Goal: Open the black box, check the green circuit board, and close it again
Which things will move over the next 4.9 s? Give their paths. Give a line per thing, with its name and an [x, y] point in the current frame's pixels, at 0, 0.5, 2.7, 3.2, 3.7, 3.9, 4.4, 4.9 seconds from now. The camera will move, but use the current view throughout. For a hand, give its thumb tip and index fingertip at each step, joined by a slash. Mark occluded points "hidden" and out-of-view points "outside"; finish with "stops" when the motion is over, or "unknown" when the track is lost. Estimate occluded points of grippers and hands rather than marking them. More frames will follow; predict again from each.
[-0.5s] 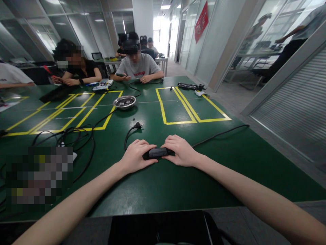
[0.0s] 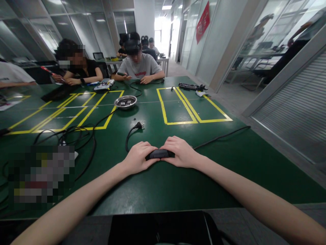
black plastic box lid: [160, 152] [160, 154] hidden hidden [222, 116] [222, 117] [225, 116] [205, 121]
black plastic box base: [160, 157] [160, 158] hidden hidden [216, 123] [216, 123] [216, 123] [196, 126]
green circuit board with power cord: hidden hidden hidden hidden [219, 121] [219, 121] [223, 118] [202, 123]
left hand: [159, 159]/[158, 151] [159, 160]/[159, 152] [155, 155]/[159, 144] [154, 155]/[159, 147] [154, 156]/[158, 148] [154, 156]/[158, 149] [154, 156]/[158, 151] [155, 156]/[159, 152]

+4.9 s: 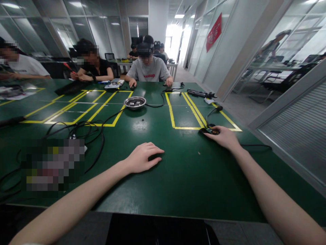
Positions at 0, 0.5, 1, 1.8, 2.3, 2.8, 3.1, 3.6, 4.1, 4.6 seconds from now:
black plastic box lid: [214, 129] [167, 153] [166, 146] [166, 143] stops
black plastic box base: [205, 133] [171, 172] [170, 174] [164, 167] [167, 167] [167, 167] [167, 167] [165, 164] stops
green circuit board with power cord: [210, 131] [174, 162] [170, 156] [168, 154] [165, 151] [165, 162] [165, 164] [165, 161] stops
left hand: [161, 159]/[166, 155] [162, 161]/[164, 160] [159, 158]/[162, 154] [163, 157]/[163, 150] [161, 153]/[161, 150] [152, 157]/[147, 161] [152, 161]/[146, 164] [153, 160]/[149, 163] [154, 152]/[152, 158] [155, 152]/[156, 154]
right hand: [200, 134]/[205, 132] [171, 177]/[166, 161] [170, 177]/[165, 150] [165, 163]/[164, 146] [170, 152]/[171, 143] [176, 160]/[176, 161] [176, 164]/[177, 165] [175, 161]/[178, 163] [175, 152]/[183, 159] [173, 152]/[175, 155]

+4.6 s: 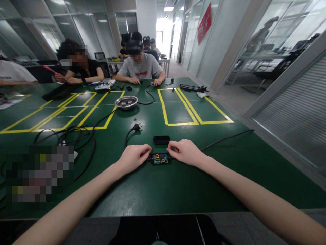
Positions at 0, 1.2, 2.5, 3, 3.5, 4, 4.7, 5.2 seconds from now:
black plastic box lid: [161, 140] [161, 144] [160, 145] [160, 151] stops
left hand: [149, 151]/[150, 153] [157, 163]/[156, 151] [156, 162]/[154, 153] [156, 161]/[151, 156] [157, 157]/[156, 150] [159, 158]/[159, 150] [158, 158]/[157, 150] [160, 159]/[159, 152]
right hand: [167, 150]/[170, 152] [167, 147]/[166, 141] [165, 148]/[165, 145] [166, 157]/[171, 154] [165, 158]/[164, 154] [161, 158]/[160, 153] [162, 157]/[163, 153] [162, 159]/[163, 153]

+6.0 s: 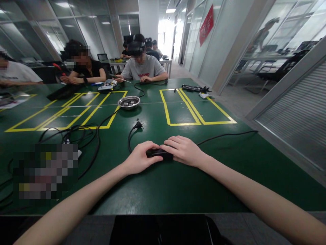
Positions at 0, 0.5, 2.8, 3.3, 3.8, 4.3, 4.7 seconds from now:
black plastic box lid: [161, 152] [162, 150] hidden [226, 119] [207, 122] [162, 151] [163, 141]
black plastic box base: [164, 157] [162, 154] hidden [218, 126] [200, 127] [164, 172] [166, 168]
green circuit board with power cord: hidden hidden hidden [223, 120] [204, 124] [169, 161] [165, 156]
left hand: [163, 156]/[160, 151] [161, 156]/[158, 150] [154, 151]/[158, 142] [154, 151]/[158, 144] [155, 152]/[159, 147] [160, 162]/[158, 160] [156, 157]/[159, 153]

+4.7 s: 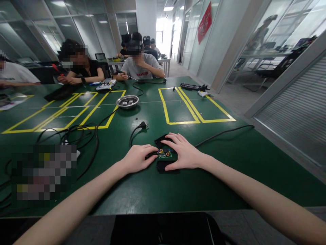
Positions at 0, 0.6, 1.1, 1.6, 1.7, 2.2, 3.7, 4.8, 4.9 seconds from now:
green circuit board with power cord: [165, 154] [165, 153] [164, 151] [162, 150] [163, 151] [165, 162] [164, 157] stops
left hand: [156, 156]/[158, 152] [159, 158]/[159, 149] [158, 154]/[158, 147] [155, 151]/[156, 151] [155, 151]/[155, 154] [153, 158]/[151, 163] [154, 154]/[156, 156] [160, 153]/[157, 143] [162, 162]/[158, 146]
right hand: [165, 170]/[160, 143] [162, 169]/[158, 145] [159, 164]/[158, 144] [176, 149]/[178, 151] [177, 150]/[177, 152] [174, 155]/[181, 161] [170, 150]/[175, 155] [168, 143]/[166, 135] [168, 144]/[167, 142]

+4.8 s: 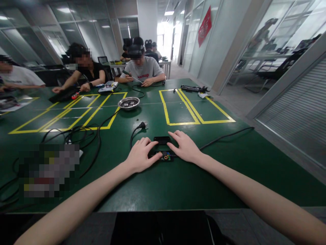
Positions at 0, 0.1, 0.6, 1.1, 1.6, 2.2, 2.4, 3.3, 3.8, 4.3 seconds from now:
black plastic box lid: [162, 140] [163, 143] [162, 146] [162, 151] [162, 152] [162, 153] [162, 154] [162, 154] [164, 155] [161, 155]
left hand: [160, 154]/[158, 144] [163, 162]/[158, 147] [161, 163]/[153, 153] [160, 163]/[157, 150] [159, 161]/[158, 154] [162, 160]/[160, 152] [163, 162]/[161, 152] [163, 161]/[162, 152] [164, 162]/[163, 152] [163, 157]/[158, 161]
right hand: [168, 144]/[166, 136] [168, 145]/[167, 143] [169, 148]/[165, 146] [170, 161]/[168, 155] [169, 161]/[164, 153] [165, 160]/[162, 152] [164, 161]/[162, 153] [168, 158]/[161, 152] [165, 161]/[164, 154] [169, 157]/[159, 152]

